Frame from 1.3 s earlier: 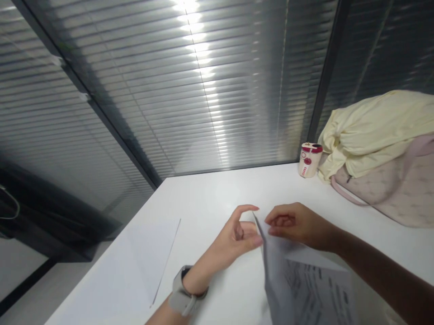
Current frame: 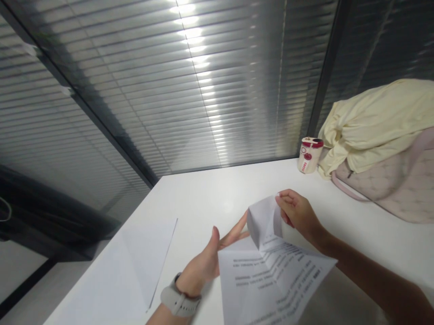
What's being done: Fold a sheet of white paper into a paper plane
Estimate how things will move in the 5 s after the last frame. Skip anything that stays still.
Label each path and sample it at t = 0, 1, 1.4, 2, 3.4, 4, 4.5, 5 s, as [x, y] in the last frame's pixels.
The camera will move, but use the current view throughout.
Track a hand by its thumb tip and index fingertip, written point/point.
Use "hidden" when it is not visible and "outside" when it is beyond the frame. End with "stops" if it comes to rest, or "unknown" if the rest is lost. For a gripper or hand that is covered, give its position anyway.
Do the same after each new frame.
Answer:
folded white paper with printed text: [271, 268] [276, 278] [270, 262] [271, 257] [275, 260] [274, 268] [258, 259] [264, 279]
left hand: [221, 226]/[255, 216] [259, 245]/[254, 240] [248, 232]/[240, 230] [249, 232]/[259, 233] [243, 225]/[251, 215] [241, 224]/[248, 216] [246, 226]/[242, 219] [257, 236]/[253, 228]
right hand: [275, 197]/[279, 201] [260, 235]/[258, 239] [267, 223]/[264, 228] [267, 227]/[263, 229] [269, 224]/[257, 219] [271, 238]/[257, 232] [265, 247]/[253, 237] [262, 244]/[260, 236]

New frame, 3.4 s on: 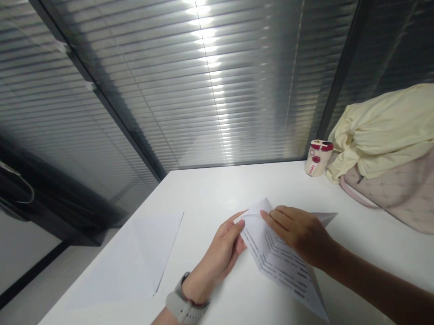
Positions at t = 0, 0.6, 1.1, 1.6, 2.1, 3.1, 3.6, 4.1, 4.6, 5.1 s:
folded white paper with printed text: [279, 255] [278, 263] [262, 254] [268, 272] [262, 278] [258, 282] stops
left hand: [250, 220]/[257, 211] [247, 219]/[254, 212] [252, 221]/[248, 215] [263, 231]/[258, 224] [262, 232]/[258, 243] [265, 235]/[262, 243] [262, 228]/[259, 238] [258, 225]/[258, 234] stops
right hand: [275, 221]/[263, 215] [276, 235]/[262, 227] [269, 243]/[258, 233] [267, 239]/[265, 232] [266, 246]/[264, 236] [264, 253]/[260, 242] stops

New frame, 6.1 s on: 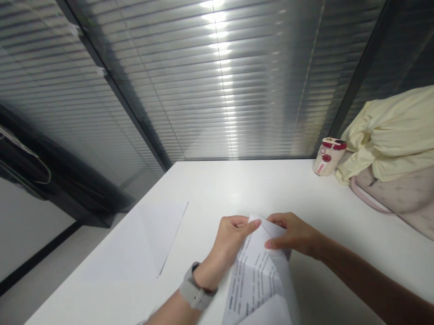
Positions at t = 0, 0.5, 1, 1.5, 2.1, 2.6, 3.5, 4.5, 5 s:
folded white paper with printed text: [261, 275] [262, 275] [266, 273] [264, 274] [270, 275] [270, 275] [266, 269] [266, 261] [265, 260]
left hand: [263, 222]/[258, 234] [272, 233]/[265, 236] [261, 221]/[261, 238] [270, 230]/[265, 236] [267, 229]/[264, 236] [265, 226]/[261, 234] [270, 235]/[264, 238] [265, 229]/[258, 238] [265, 229]/[258, 237]
right hand: [266, 248]/[264, 236] [268, 250]/[264, 235] [268, 246]/[264, 232] [268, 248]/[262, 232] [264, 237]/[270, 237] [265, 234]/[275, 238] [270, 234]/[280, 238] [271, 231]/[279, 235] [272, 233]/[276, 236]

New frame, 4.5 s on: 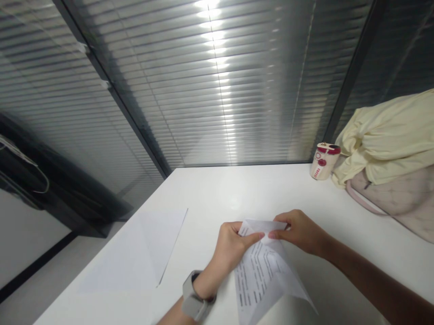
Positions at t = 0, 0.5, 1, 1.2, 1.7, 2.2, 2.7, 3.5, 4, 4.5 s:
folded white paper with printed text: [267, 266] [266, 265] [257, 240] [259, 238] [280, 266] [278, 270] [283, 277] [288, 275] [283, 275] [282, 277]
left hand: [265, 233]/[258, 243] [264, 234]/[258, 243] [245, 216]/[242, 219] [246, 217]/[235, 208] [256, 230]/[261, 220] [277, 242]/[266, 240] [279, 244]/[267, 250] [272, 231]/[267, 246] [273, 233]/[264, 247] [274, 234]/[262, 250]
right hand: [270, 235]/[279, 240] [271, 238]/[276, 241] [279, 214]/[272, 196] [271, 219]/[270, 205] [272, 222]/[272, 230] [264, 222]/[268, 231] [263, 218]/[260, 221] [264, 212]/[262, 217] [262, 214]/[259, 216] [262, 217]/[261, 222]

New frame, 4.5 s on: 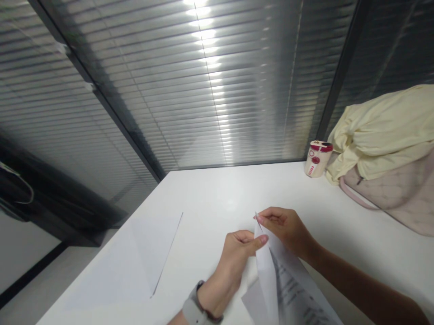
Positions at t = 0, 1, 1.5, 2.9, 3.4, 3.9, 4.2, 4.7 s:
folded white paper with printed text: [279, 280] [272, 277] [274, 280] [272, 285] stops
left hand: [270, 237]/[258, 254] [265, 234]/[248, 248] [265, 235]/[251, 249] [275, 259]/[259, 261] [277, 258]/[261, 263] [275, 257]/[258, 261] [273, 251]/[255, 260] [275, 253]/[254, 260]
right hand: [258, 219]/[256, 225] [258, 225]/[254, 217] [257, 230]/[252, 229] [263, 225]/[261, 228] [262, 223]/[262, 228] [262, 222]/[263, 228] [260, 219]/[259, 223] [261, 218]/[261, 223]

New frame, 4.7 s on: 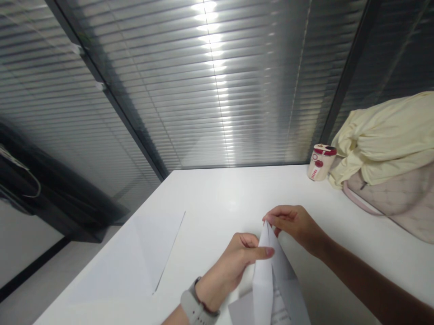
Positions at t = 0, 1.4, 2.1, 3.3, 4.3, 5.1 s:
folded white paper with printed text: [273, 284] [272, 283] [272, 285] [279, 285] [267, 273] [271, 273]
left hand: [277, 254]/[257, 260] [277, 247]/[259, 255] [276, 246]/[261, 256] [274, 240]/[253, 259] [261, 227]/[255, 243] [263, 231]/[256, 249]
right hand: [264, 218]/[264, 223] [263, 213]/[270, 225] [260, 227]/[264, 232] [262, 221]/[265, 232] [263, 231]/[272, 237] [262, 226]/[263, 232]

